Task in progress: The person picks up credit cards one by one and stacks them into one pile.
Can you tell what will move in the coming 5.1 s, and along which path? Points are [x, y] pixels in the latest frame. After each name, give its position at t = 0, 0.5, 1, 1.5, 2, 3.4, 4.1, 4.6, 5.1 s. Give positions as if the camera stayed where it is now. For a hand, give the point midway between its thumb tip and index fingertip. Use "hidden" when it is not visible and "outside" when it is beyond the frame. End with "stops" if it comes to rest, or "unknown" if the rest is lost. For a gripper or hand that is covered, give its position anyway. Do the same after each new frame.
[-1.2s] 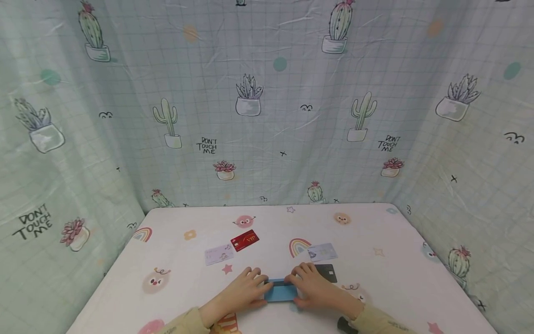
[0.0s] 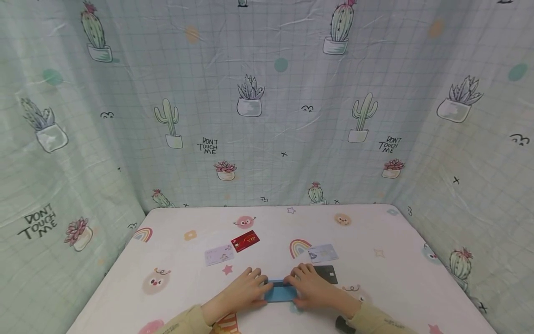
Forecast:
left hand: [269, 297] [269, 298] [269, 297] [269, 296] [268, 296] [266, 297] [255, 294] [247, 290] [243, 280]
right hand: [286, 294] [286, 294] [288, 293] [288, 293] [288, 293] [289, 289] [288, 278] [284, 274] [279, 268]

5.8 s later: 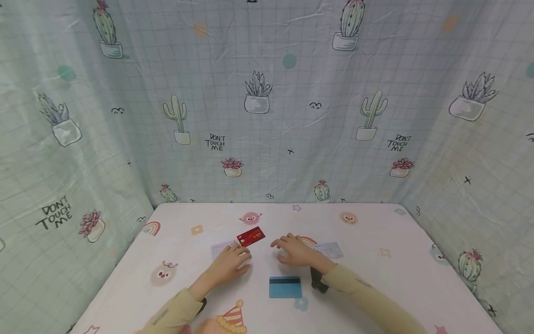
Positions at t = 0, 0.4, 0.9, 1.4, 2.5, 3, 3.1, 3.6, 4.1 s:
left hand: [249, 264] [248, 260] [246, 251] [242, 247] [242, 242] stops
right hand: [272, 254] [270, 251] [266, 247] [264, 243] [256, 232] [254, 235] stops

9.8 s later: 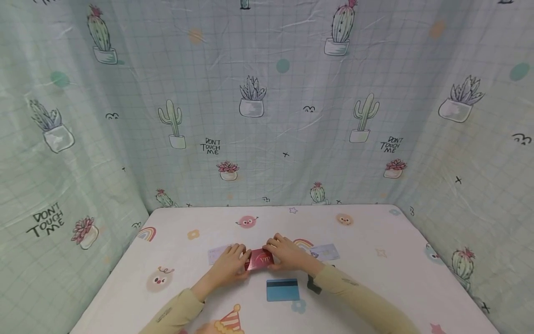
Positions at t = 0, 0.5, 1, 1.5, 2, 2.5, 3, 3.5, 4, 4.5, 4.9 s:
red VIP card: [259, 259] [262, 261] [264, 264] [266, 269] [267, 272] [269, 275] [271, 277] [275, 280] [278, 281] [281, 284] [283, 286]
left hand: [249, 263] [251, 265] [253, 268] [254, 272] [256, 276] [258, 279] [259, 281] [262, 283] [265, 284] [269, 286] [271, 289]
right hand: [263, 259] [264, 262] [267, 265] [269, 268] [271, 271] [275, 275] [279, 278] [281, 280] [285, 283] [289, 285] [291, 287]

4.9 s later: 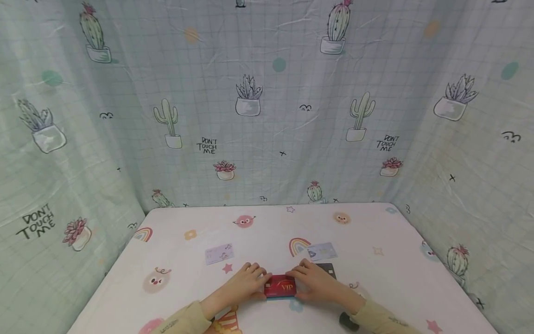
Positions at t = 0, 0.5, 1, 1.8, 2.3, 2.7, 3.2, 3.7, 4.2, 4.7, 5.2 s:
right hand: [288, 287] [287, 289] [288, 291] [287, 290] [287, 290] [288, 290] [287, 290] [288, 290] [287, 285] [283, 283] [276, 282]

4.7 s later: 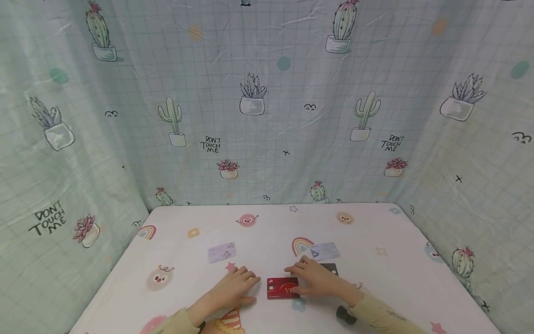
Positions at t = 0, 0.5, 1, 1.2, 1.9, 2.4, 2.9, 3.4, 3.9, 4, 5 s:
left hand: [257, 291] [249, 291] [238, 287] [234, 285] [222, 277] [215, 270] [211, 266] [212, 261] stops
right hand: [286, 283] [279, 281] [270, 279] [266, 279] [251, 275] [243, 274] [236, 271] [234, 263] [230, 254] stops

